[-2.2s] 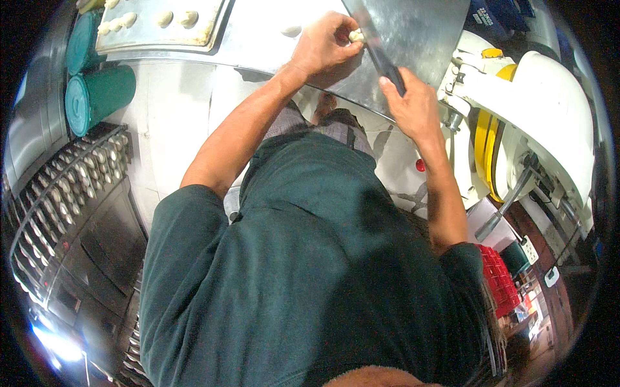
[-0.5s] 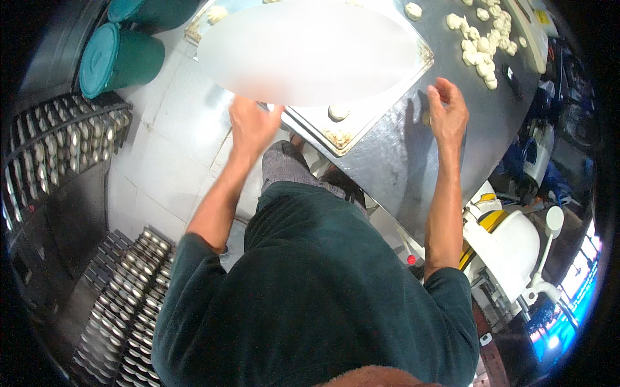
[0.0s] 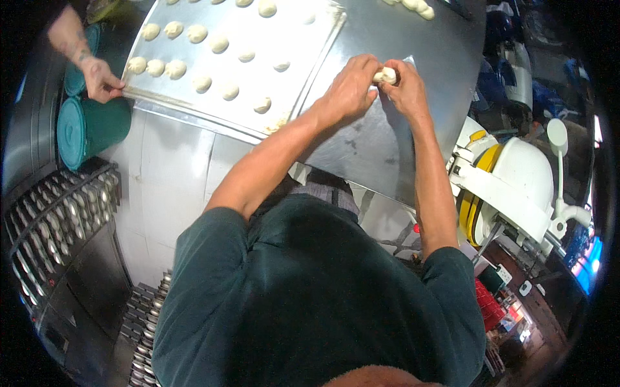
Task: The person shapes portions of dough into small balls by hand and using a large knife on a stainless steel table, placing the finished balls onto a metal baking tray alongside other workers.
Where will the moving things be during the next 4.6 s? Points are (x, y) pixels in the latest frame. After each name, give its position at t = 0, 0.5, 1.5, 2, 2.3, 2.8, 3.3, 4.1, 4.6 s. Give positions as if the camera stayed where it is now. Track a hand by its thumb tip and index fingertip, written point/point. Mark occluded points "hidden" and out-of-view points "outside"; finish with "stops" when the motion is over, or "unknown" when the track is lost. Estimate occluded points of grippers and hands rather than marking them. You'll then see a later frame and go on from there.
left hand: (376, 87)/(378, 69) (366, 110)/(362, 105) (361, 109)/(363, 98) (358, 108)/(358, 97) (345, 123)/(346, 108) (349, 121)/(350, 105) (350, 130)/(355, 113) (346, 108)/(357, 89) (337, 117)/(349, 99)
right hand: (380, 84)/(387, 66) (375, 123)/(377, 117) (383, 116)/(382, 107) (374, 107)/(374, 99) (383, 133)/(383, 124) (378, 143)/(379, 135) (382, 162)/(381, 155) (387, 134)/(387, 129) (387, 146)/(388, 139)

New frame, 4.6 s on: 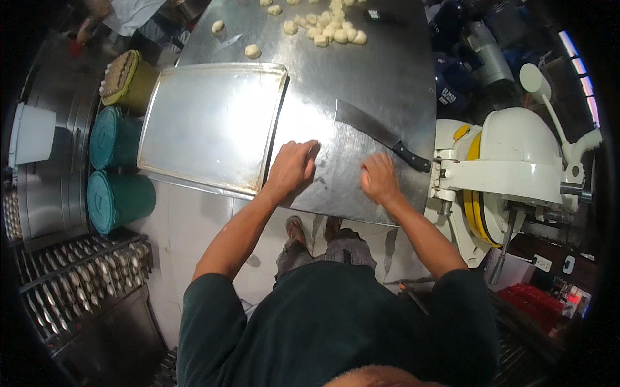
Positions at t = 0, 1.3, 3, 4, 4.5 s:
large black-handled knife: (382, 134) (382, 134) (328, 169) (338, 179) (335, 182)
left hand: (309, 160)/(314, 142) (328, 161)/(333, 143) (322, 172)/(313, 157) (320, 179)/(310, 163) (322, 181)/(312, 167)
right hand: (364, 174)/(363, 168) (348, 170)/(348, 165) (343, 198)/(352, 194) (352, 210)/(362, 208) (350, 215)/(358, 212)

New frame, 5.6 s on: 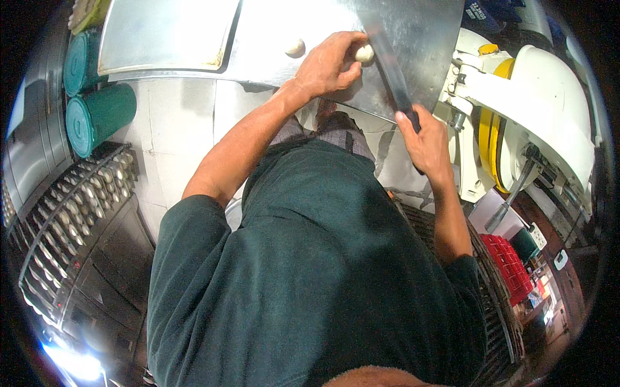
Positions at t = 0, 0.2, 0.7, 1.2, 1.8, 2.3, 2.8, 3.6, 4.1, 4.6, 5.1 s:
large black-handled knife: (392, 75) (388, 84) (382, 69) (382, 90) (382, 22) (387, 12) (387, 12) outside outside outside outside
small dough ball: (294, 46) (294, 46) (294, 46) (294, 46) (294, 46) (289, 33) outside stops
small dough ball: (364, 54) (363, 57) (362, 58) (362, 63) (360, 61) (205, 40) stops
left hand: (364, 64)/(363, 37) (364, 68)/(360, 42) (364, 67)/(362, 45) (361, 74)/(358, 54) (359, 73)/(360, 42) (219, 42)/(197, 26) (221, 42)/(198, 20) outside (348, 4)/outside (287, 34)/(287, 20) (292, 33)/(294, 24)
right hand: (396, 113)/(405, 113) (395, 128)/(403, 129) (389, 110)/(397, 111) (386, 131)/(395, 131) (400, 62)/(410, 43) (282, 46)/(280, 22) outside (426, 29)/(440, 27) (420, 18)/(438, 11) (380, 49)/(378, 41) (367, 70)/(367, 66)

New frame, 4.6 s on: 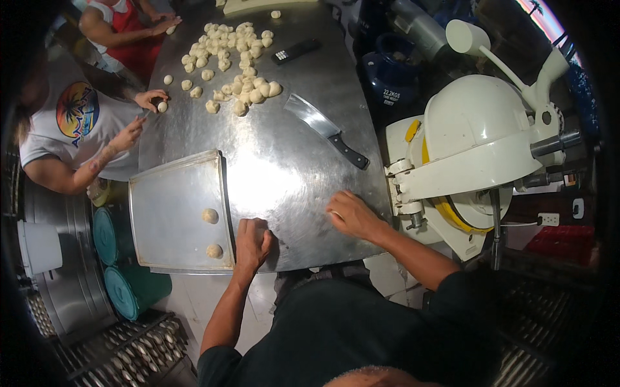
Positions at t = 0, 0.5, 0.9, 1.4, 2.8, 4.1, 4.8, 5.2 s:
left hand: (267, 230)/(262, 220) (271, 224)/(269, 217) (289, 209)/(287, 201) (294, 212)/(293, 201) (284, 217)/(282, 203) (284, 192)/(280, 175) (283, 208)/(277, 190) (282, 202)/(279, 182)
right hand: (330, 210)/(326, 205) (330, 228)/(329, 225) (314, 200)/(312, 195) (321, 196)/(320, 191) (342, 213)/(338, 207) (314, 190)/(310, 185) (310, 207)/(305, 204) (306, 189)/(303, 185)

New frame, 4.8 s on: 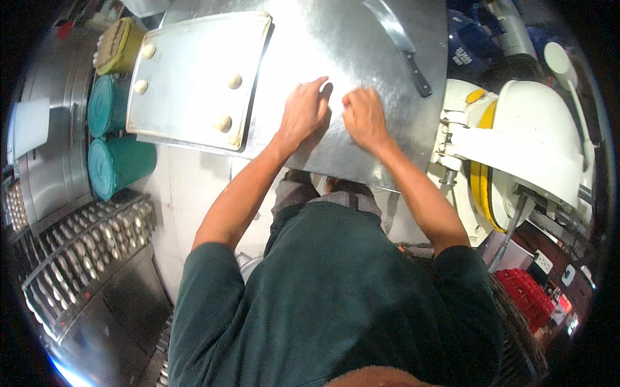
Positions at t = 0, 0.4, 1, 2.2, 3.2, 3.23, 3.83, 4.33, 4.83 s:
large black-handled knife: (401, 45) (401, 45) (401, 45) (329, 127) (327, 121) (324, 117) (336, 138) (394, 151) (385, 128)
left hand: (321, 100)/(323, 79) (323, 94)/(328, 72) (323, 118)/(313, 80) (316, 114)/(309, 101) (321, 118)/(312, 103) (321, 118)/(313, 103) (321, 122)/(311, 103) (373, 131)/(367, 112) (373, 127)/(368, 109)
right hand: (351, 112)/(348, 106) (354, 91)/(353, 86) (381, 93)/(389, 75) (353, 161)/(362, 152) (347, 153)/(356, 147) (345, 149)/(354, 143) (357, 175)/(365, 167) (404, 185)/(411, 176) (395, 159)/(401, 152)

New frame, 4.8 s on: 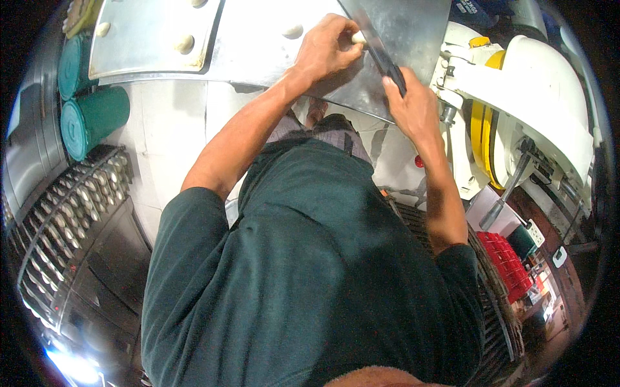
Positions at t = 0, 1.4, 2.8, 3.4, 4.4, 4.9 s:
large black-handled knife: (374, 45) (383, 73) outside outside outside outside
small dough ball: (293, 31) (293, 31) (273, 4) outside stops
small dough ball: (358, 38) (357, 45) outside stops
lump of dough pieces: hidden hidden hidden hidden outside (322, 16)
left hand: (360, 45)/(354, 25) (360, 54)/(353, 36) outside (171, 8)/outside outside (319, 22)/(319, 9)
right hand: (385, 81)/(393, 76) (390, 119)/(397, 112) (274, 16)/outside outside (404, 38)/(422, 36) (343, 31)/outside

